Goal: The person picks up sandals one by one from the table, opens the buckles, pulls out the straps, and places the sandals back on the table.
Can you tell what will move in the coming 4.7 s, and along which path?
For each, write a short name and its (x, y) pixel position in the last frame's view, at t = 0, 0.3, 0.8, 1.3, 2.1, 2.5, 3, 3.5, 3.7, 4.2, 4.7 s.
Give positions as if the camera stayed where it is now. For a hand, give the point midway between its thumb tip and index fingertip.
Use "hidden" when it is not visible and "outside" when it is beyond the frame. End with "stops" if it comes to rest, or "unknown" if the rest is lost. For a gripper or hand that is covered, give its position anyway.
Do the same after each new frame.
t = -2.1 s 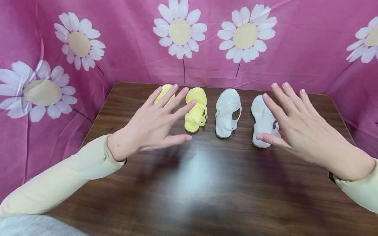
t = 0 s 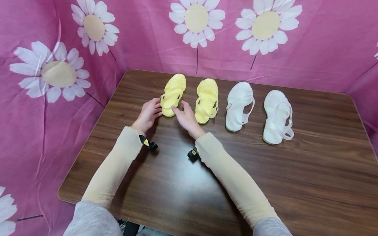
yellow jelly sandal: (173, 95) (173, 95) (173, 96) (175, 98) (175, 105) (176, 108) (176, 114) (178, 120) (179, 122) (181, 128) (184, 133)
left hand: (163, 98) (164, 98) (166, 99) (165, 102) (165, 109) (167, 113) (169, 118) (170, 124) (170, 127) (173, 135) (175, 137)
right hand: (180, 102) (178, 102) (177, 101) (177, 102) (178, 107) (179, 113) (181, 122) (184, 128) (186, 129) (188, 134) (194, 142)

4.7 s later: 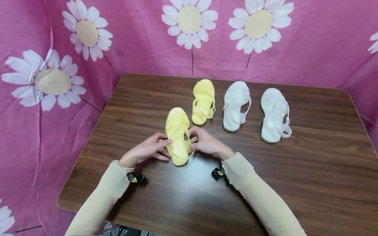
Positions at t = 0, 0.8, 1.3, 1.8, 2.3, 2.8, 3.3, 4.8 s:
yellow jelly sandal: (178, 136) (183, 148) (192, 155) (198, 157) (210, 158) (212, 151) (212, 151) (208, 150)
left hand: (173, 140) (175, 150) (182, 155) (188, 157) (199, 155) (202, 149) (202, 156) (201, 162)
right hand: (192, 143) (198, 156) (203, 157) (213, 160) (226, 162) (227, 157) (228, 157) (209, 162)

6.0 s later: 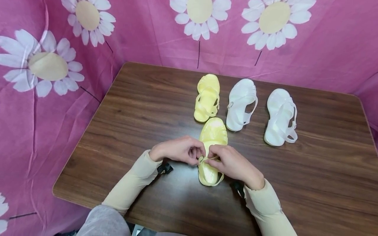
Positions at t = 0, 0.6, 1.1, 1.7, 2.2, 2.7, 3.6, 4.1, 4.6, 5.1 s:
left hand: (204, 162) (203, 164) (203, 166) (204, 167) (206, 170) (206, 170) (207, 170) stops

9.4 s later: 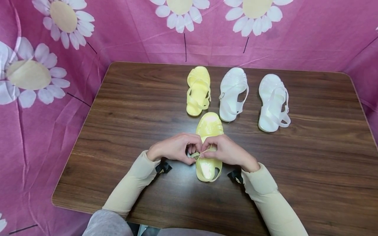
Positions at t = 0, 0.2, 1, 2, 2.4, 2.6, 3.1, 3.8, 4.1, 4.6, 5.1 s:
right hand: (205, 156) (205, 156) (207, 155) (209, 153) (210, 153) (209, 152) (210, 152) (213, 151) (214, 150) stops

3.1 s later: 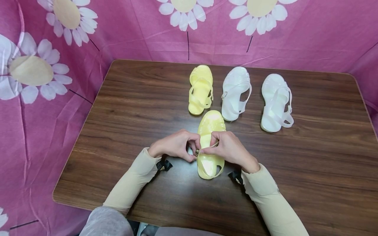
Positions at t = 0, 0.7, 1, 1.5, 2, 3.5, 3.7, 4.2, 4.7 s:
left hand: (201, 156) (200, 156) (200, 156) (198, 155) (199, 155) (199, 150) (200, 150) (199, 141) (202, 137)
right hand: (212, 151) (215, 150) (216, 149) (217, 146) (218, 147) (211, 150) (215, 145) (228, 136) (224, 149)

